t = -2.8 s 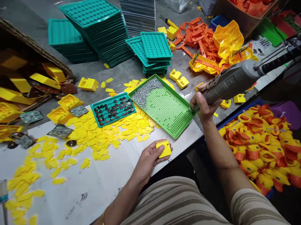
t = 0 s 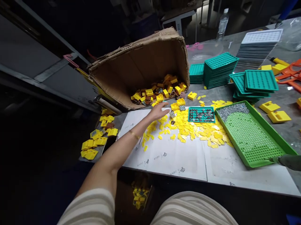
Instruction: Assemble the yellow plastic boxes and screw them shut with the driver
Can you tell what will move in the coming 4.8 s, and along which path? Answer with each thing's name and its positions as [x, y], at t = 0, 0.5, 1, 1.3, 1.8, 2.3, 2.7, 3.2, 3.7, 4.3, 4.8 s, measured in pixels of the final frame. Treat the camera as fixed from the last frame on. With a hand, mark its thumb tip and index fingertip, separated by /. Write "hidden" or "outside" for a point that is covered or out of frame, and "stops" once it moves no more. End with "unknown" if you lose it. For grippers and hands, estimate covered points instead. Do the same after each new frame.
yellow plastic box: [181, 102] [168, 107] [154, 95] [156, 102] [183, 141] [192, 158] [197, 160] [201, 158] [204, 168] [197, 150] [198, 153]
small green circuit board: [182, 108] [174, 107] [160, 106] [172, 113] [196, 141] [203, 151] [205, 151] [210, 151] [207, 152] [199, 140] [203, 142]
small round speaker: hidden hidden hidden [175, 130] [207, 146] [216, 162] [214, 162] [204, 163] [208, 144] [205, 151] [201, 156]
left hand: [169, 111]/[169, 105] [172, 113]/[169, 106] [164, 93]/[159, 93] [165, 91]/[165, 94] [180, 134]/[187, 133] [188, 146]/[198, 153] [193, 152]/[201, 155] [200, 156]/[203, 149] [200, 160]/[212, 169] [192, 147]/[197, 141] [196, 151]/[199, 145]

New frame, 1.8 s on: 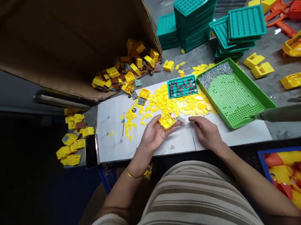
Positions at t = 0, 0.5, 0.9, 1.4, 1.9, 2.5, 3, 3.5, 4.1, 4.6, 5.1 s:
yellow plastic box: [167, 122] [180, 135] [184, 136] [187, 134] [192, 142] [183, 127] [183, 130] [183, 130] [184, 139] [188, 143] [183, 133]
small green circuit board: [181, 119] [190, 126] [191, 126] [195, 125] [193, 126] [183, 116] [187, 118] [188, 118] [191, 127] [189, 129] [184, 146]
small round speaker: [191, 121] [202, 134] [201, 133] [191, 138] [192, 119] [190, 126] [187, 132] [187, 133] [187, 143] [188, 147] [187, 143]
left hand: [161, 115]/[170, 112] [174, 126]/[185, 129] [179, 130]/[187, 130] [185, 133]/[188, 125] [187, 136]/[199, 141] [177, 125]/[182, 118] [181, 129]/[184, 121] [186, 134]/[185, 122] [191, 143]/[188, 133] [193, 140]/[195, 138] [181, 136]/[185, 126]
right hand: [194, 125]/[187, 121] [207, 135]/[202, 131] [202, 136]/[200, 133] [192, 139]/[191, 137] [193, 120]/[192, 118] [190, 128]/[189, 126] [189, 132]/[189, 132] [190, 133]/[189, 134] [195, 128]/[194, 122] [189, 132]/[188, 126] [190, 145]/[181, 145]

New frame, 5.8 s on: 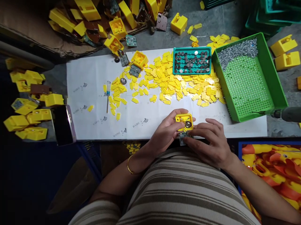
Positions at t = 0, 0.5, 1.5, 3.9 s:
yellow plastic box: [184, 122] [185, 123] [183, 124] [202, 118]
small green circuit board: [183, 137] [187, 136] [185, 138] [202, 118]
left hand: [187, 124]/[187, 114] [185, 127]/[188, 115] [187, 133]/[187, 116] [203, 117]/[202, 108]
right hand: [191, 142]/[185, 140] [198, 140]/[190, 139] [195, 141]/[187, 136] unknown

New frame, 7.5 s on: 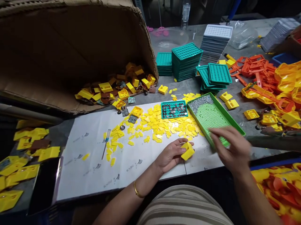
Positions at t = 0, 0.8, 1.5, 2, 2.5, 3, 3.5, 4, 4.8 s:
yellow plastic box: [187, 151] [180, 150] [176, 144] [166, 132] [164, 132] [163, 131] [163, 131] [161, 131] [163, 132]
left hand: [187, 150]/[187, 142] [181, 152]/[183, 144] [178, 145]/[179, 133] [165, 131]/[164, 127] [164, 132]/[161, 128] stops
right hand: [210, 133]/[208, 127] [182, 112]/[180, 113] [183, 115]/[182, 116] [172, 131]/[171, 129] [169, 129]/[168, 129] [171, 121]/[169, 121] [178, 115]/[176, 117] [166, 130]/[166, 131] [167, 133]/[166, 129]

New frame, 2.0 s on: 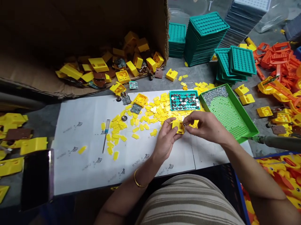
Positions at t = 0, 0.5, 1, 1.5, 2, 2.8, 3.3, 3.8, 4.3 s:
yellow plastic box: [178, 127] [176, 126] [175, 125] [174, 125] [172, 125] [176, 126] [177, 136] [176, 155] [171, 151]
left hand: [179, 126]/[175, 120] [177, 127]/[172, 122] [176, 126]/[170, 121] [176, 125]/[169, 121] [176, 126]/[169, 122] [176, 127]/[170, 121] [178, 139]/[169, 135] [180, 157]/[172, 142] [175, 151]/[168, 144]
right hand: [187, 126]/[185, 124] [184, 124]/[180, 123] [184, 114]/[180, 114] [189, 107]/[186, 109] [178, 124]/[177, 125] [181, 129]/[178, 123] [182, 144]/[180, 135] [184, 153]/[179, 147] [176, 128]/[178, 130]

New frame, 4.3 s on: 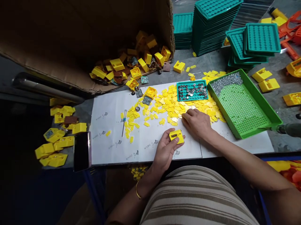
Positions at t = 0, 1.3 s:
yellow plastic box: [176, 137] [205, 136]
left hand: [180, 137]/[174, 131] [203, 132]/[205, 130]

